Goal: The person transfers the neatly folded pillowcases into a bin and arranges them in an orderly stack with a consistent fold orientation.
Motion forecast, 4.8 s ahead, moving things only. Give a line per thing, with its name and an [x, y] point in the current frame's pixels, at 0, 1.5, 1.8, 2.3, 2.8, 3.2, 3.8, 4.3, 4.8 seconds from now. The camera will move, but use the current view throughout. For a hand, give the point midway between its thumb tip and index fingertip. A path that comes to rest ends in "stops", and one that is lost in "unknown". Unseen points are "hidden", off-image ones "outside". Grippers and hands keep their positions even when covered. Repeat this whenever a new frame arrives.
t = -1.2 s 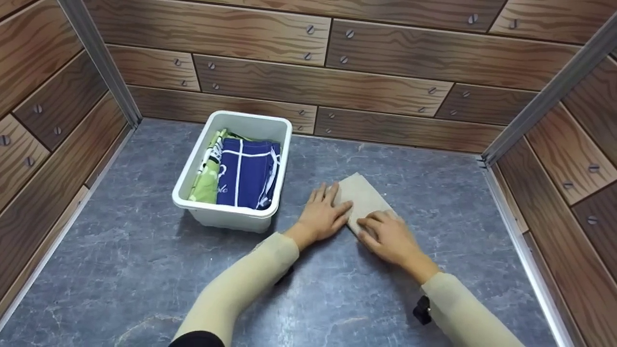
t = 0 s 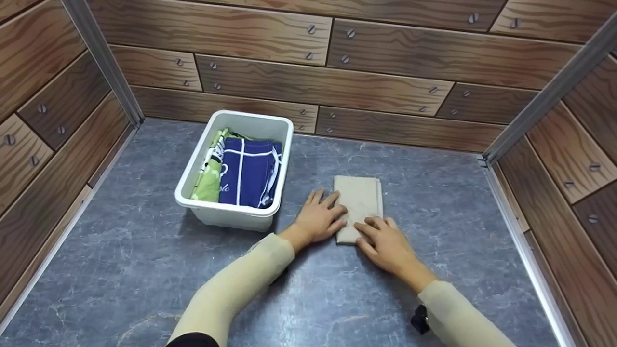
folded beige pillowcase: [359, 208] [359, 210] [360, 209] [362, 212] [364, 210] [363, 209] [365, 208] [368, 204] [365, 194]
left hand: [354, 218] [338, 190] [340, 194] [346, 197] [349, 199] [351, 200] [352, 204] [353, 199] [349, 187]
right hand: [364, 233] [401, 200] [400, 202] [393, 205] [389, 206] [388, 209] [391, 207] [394, 201] [393, 193]

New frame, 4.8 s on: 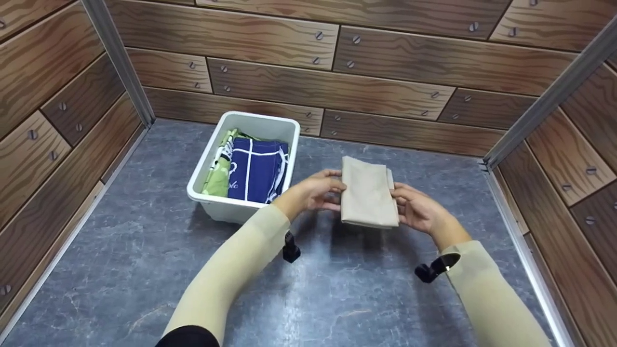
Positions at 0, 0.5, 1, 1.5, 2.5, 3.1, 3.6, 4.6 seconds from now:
folded beige pillowcase: [368, 193] [356, 180] [343, 171] [326, 163] [282, 155] [268, 154] [257, 155] [248, 157]
left hand: [353, 186] [341, 174] [329, 164] [312, 156] [270, 149] [258, 148] [249, 149] [242, 152]
right hand: [395, 193] [383, 182] [371, 171] [357, 163] [315, 155] [304, 153] [294, 153] [287, 152]

